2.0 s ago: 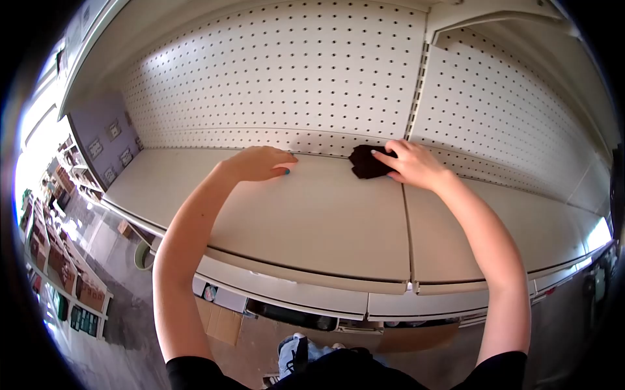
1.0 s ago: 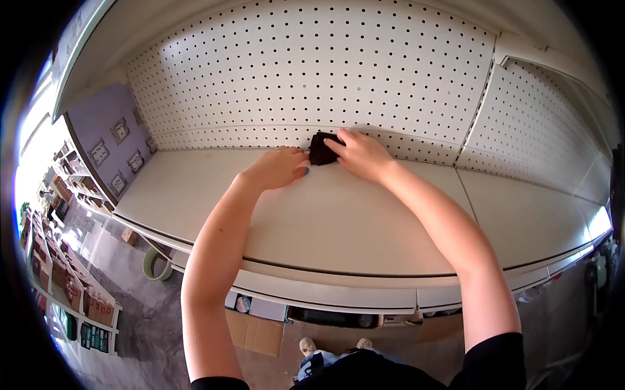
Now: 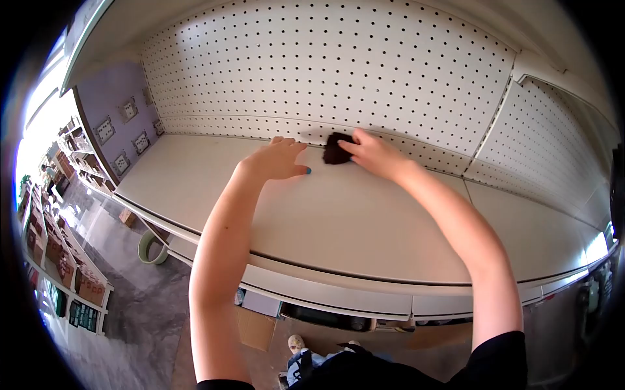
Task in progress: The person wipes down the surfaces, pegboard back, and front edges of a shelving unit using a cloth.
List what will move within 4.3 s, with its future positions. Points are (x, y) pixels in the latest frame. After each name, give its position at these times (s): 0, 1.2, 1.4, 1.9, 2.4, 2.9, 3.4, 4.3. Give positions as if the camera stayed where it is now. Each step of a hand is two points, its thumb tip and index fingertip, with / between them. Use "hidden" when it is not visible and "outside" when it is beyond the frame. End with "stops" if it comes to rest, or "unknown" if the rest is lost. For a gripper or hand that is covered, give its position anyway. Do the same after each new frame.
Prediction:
dark brown cloth: (339, 148) (327, 148) (277, 140) (293, 143) (355, 152) (339, 148) (223, 135) (281, 142)
left hand: (304, 173)/(302, 148) (247, 167)/(250, 142) (239, 168)/(240, 146) (238, 168)/(238, 148) (234, 168)/(237, 148) (227, 167)/(236, 150) (196, 155)/(207, 142) (190, 157)/(199, 145)
right hand: (354, 158)/(343, 146) (342, 155)/(330, 145) (290, 147)/(279, 137) (310, 154)/(300, 141) (374, 162)/(359, 150) (358, 158)/(341, 148) (235, 140)/(225, 133) (305, 147)/(282, 141)

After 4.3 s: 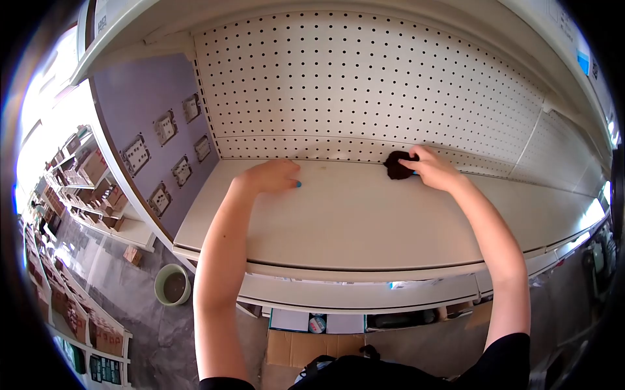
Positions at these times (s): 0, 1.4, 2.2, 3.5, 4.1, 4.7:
dark brown cloth: (399, 165) (343, 161) (327, 159) (310, 159) (247, 157) (243, 159)
left hand: (294, 186)/(295, 170) (292, 181)/(290, 159) (315, 165)/(330, 160) (302, 171)/(317, 158) (242, 166)/(250, 155) (235, 170)/(245, 160)
right hand: (426, 170)/(400, 164) (367, 164)/(343, 158) (376, 192)/(367, 177) (370, 193)/(366, 180) stops

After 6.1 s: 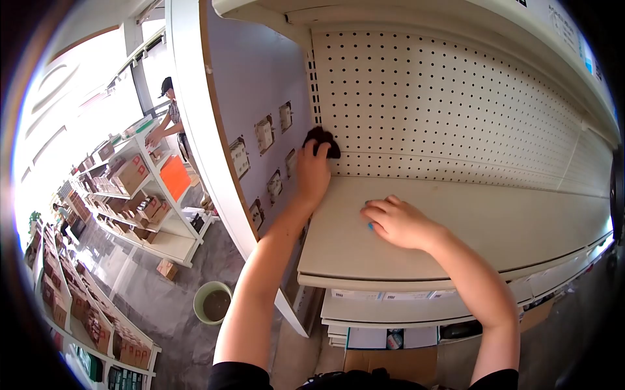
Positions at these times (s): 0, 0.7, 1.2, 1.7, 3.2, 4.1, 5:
dark brown cloth: (321, 142) (316, 95) (319, 82) (320, 119) (319, 88) (320, 88) (324, 122)
left hand: (321, 160)/(325, 145) (314, 111)/(321, 96) (320, 96)/(314, 76) (319, 134)/(316, 114) (313, 99)/(313, 85) (317, 98)/(311, 83) (321, 133)/(316, 119)

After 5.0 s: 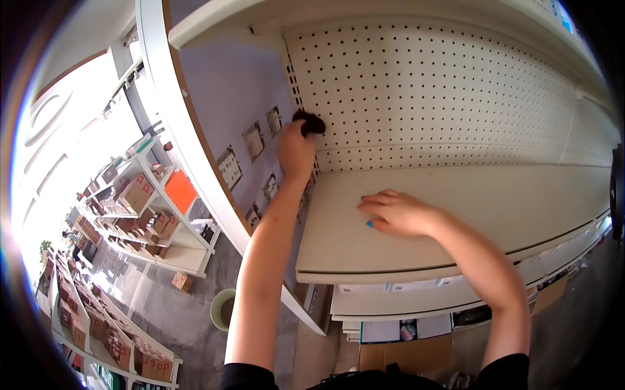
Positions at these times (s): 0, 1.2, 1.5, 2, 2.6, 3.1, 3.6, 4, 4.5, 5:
dark brown cloth: (310, 123) (450, 44) (429, 42) (447, 44) (461, 46) (466, 44) (532, 63) (473, 45) (488, 48) (544, 68)
left hand: (307, 134)/(301, 121) (441, 68)/(449, 51) (424, 62)/(426, 38) (406, 61)/(409, 38) (405, 59)/(409, 41) (404, 59)/(406, 44) (404, 60)/(410, 40) (402, 60)/(409, 41) (404, 61)/(409, 41) (410, 61)/(408, 41)
right hand: (375, 224)/(361, 208) (465, 83)/(467, 52) (432, 64)/(423, 31) (456, 62)/(450, 31) (449, 63)/(460, 30) (464, 66)/(464, 34) (524, 74)/(532, 53) (460, 61)/(466, 33) (483, 68)/(487, 36) (533, 75)/(546, 60)

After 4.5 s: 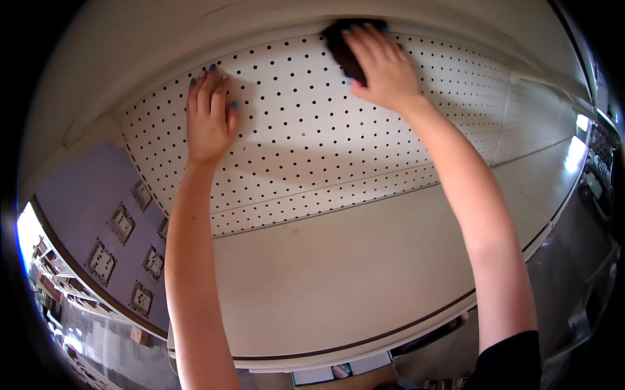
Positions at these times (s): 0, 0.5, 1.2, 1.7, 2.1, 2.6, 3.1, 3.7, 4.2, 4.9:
dark brown cloth: (353, 48) (458, 54) (431, 52) (501, 69) (472, 60) (477, 60) (504, 67) (437, 61) (485, 83) (480, 156)
left hand: (228, 106)/(227, 80) (238, 103)/(227, 80) (387, 91)/(394, 66) (413, 94)/(416, 71) (411, 95)/(416, 71) (411, 95)/(416, 70) (414, 98)/(416, 70) (410, 100)/(415, 71) (413, 103)/(417, 71) (442, 167)/(442, 147)
right hand: (351, 79)/(346, 32) (442, 67)/(460, 43) (429, 76)/(432, 39) (493, 80)/(503, 58) (460, 76)/(470, 48) (466, 76)/(478, 48) (492, 68)/(511, 63) (418, 77)/(432, 46) (476, 98)/(484, 74) (483, 169)/(474, 162)

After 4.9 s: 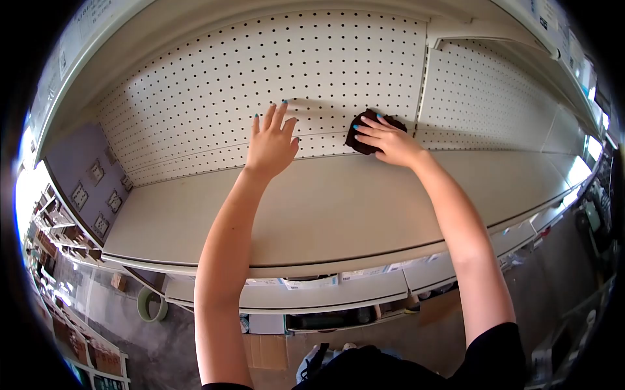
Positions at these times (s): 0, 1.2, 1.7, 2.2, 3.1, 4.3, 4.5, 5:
dark brown cloth: (372, 133) (375, 167) (455, 193) (481, 214) (473, 200) (437, 163) (458, 181) (468, 187)
left hand: (292, 139)/(291, 119) (347, 161)/(336, 138) (420, 169)/(424, 156) (448, 177)/(441, 171) (475, 215)/(479, 190) (438, 169)/(434, 152) (456, 194)/(458, 172) (466, 200)/(467, 176)
right hand: (378, 149)/(358, 138) (378, 163)/(373, 141) (460, 214)/(446, 187) (485, 233)/(474, 223) (485, 181)/(473, 163) stops

